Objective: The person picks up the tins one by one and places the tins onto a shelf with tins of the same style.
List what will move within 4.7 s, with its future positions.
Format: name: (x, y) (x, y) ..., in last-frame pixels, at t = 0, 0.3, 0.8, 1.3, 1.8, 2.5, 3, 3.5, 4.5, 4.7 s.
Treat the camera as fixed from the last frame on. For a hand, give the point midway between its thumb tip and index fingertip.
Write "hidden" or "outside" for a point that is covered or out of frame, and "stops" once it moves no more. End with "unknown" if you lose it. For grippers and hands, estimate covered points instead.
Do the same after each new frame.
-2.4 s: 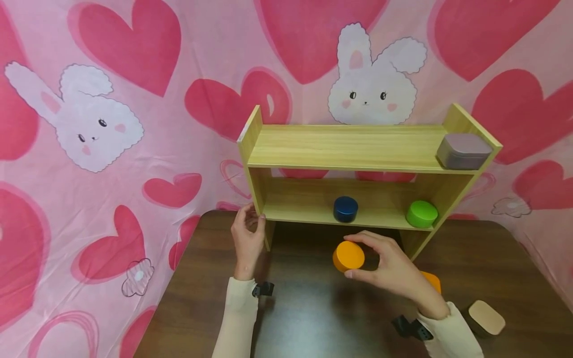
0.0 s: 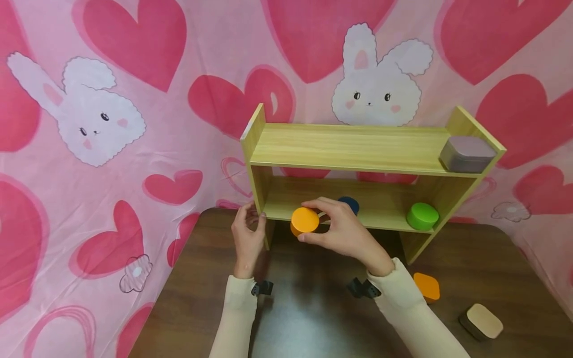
round orange tin: (304, 222) (302, 221) (297, 215) (294, 211) (289, 209) (284, 204) (282, 203) stops
right hand: (299, 224) (297, 223) (291, 216) (288, 213) (286, 211) (280, 207) (277, 206) stops

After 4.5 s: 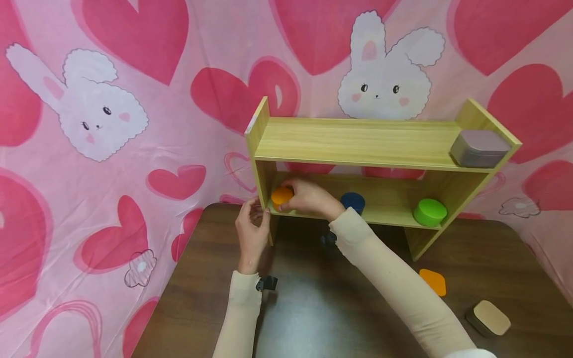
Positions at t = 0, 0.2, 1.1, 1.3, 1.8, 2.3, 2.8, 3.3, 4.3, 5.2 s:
right hand: (277, 202) (277, 201) (280, 199) (283, 196) (290, 195) (296, 202) (309, 209) (324, 212) (342, 224) (364, 232)

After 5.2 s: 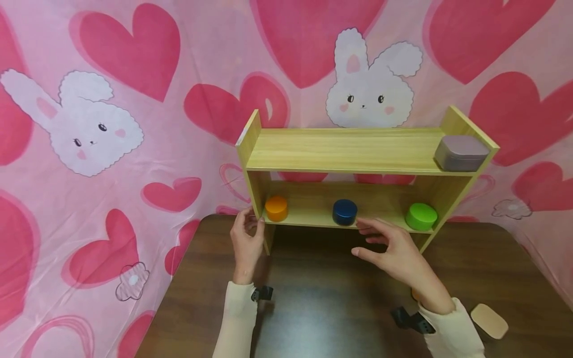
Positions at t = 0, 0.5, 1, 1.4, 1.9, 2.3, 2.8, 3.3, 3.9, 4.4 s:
right hand: (356, 237) (366, 238) (376, 241) (384, 243) (391, 246) (399, 249) (407, 254) (414, 262) (418, 267) (421, 270)

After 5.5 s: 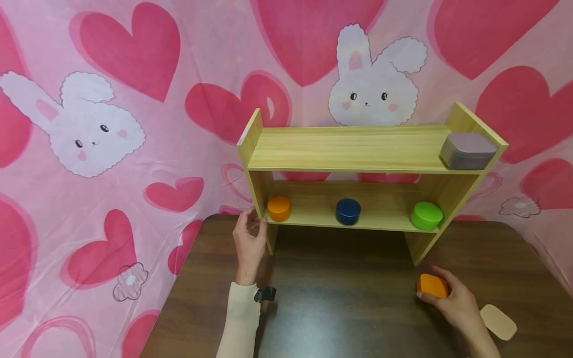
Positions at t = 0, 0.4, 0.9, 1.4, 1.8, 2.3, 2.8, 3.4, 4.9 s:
square orange tin: (432, 287) (432, 289) (429, 287) (429, 286) (430, 286) (430, 284) (429, 282) (427, 280) (427, 275)

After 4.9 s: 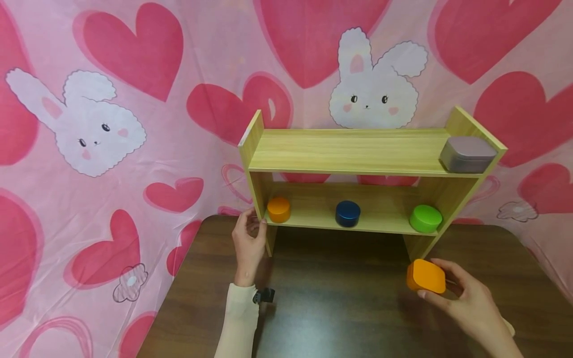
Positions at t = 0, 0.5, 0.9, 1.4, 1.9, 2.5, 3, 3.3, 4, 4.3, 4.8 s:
square orange tin: (426, 277) (429, 274) (427, 267) (424, 262) (421, 255) (415, 244) (408, 238) (409, 235) (400, 226) (398, 225) (399, 217)
right hand: (428, 281) (430, 276) (428, 269) (425, 263) (422, 254) (418, 244) (410, 239) (410, 235) (399, 227) (399, 226) (396, 218)

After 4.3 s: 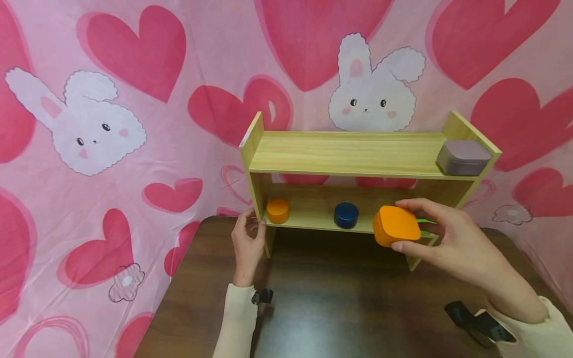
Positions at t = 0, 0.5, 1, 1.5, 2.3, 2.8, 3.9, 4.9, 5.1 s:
square orange tin: (397, 227) (398, 219) (391, 206) (390, 188) (375, 158) (365, 140) (355, 145) (356, 150) (356, 150)
right hand: (397, 227) (395, 219) (389, 208) (389, 187) (374, 157) (363, 141) (354, 142) (356, 146) (358, 143)

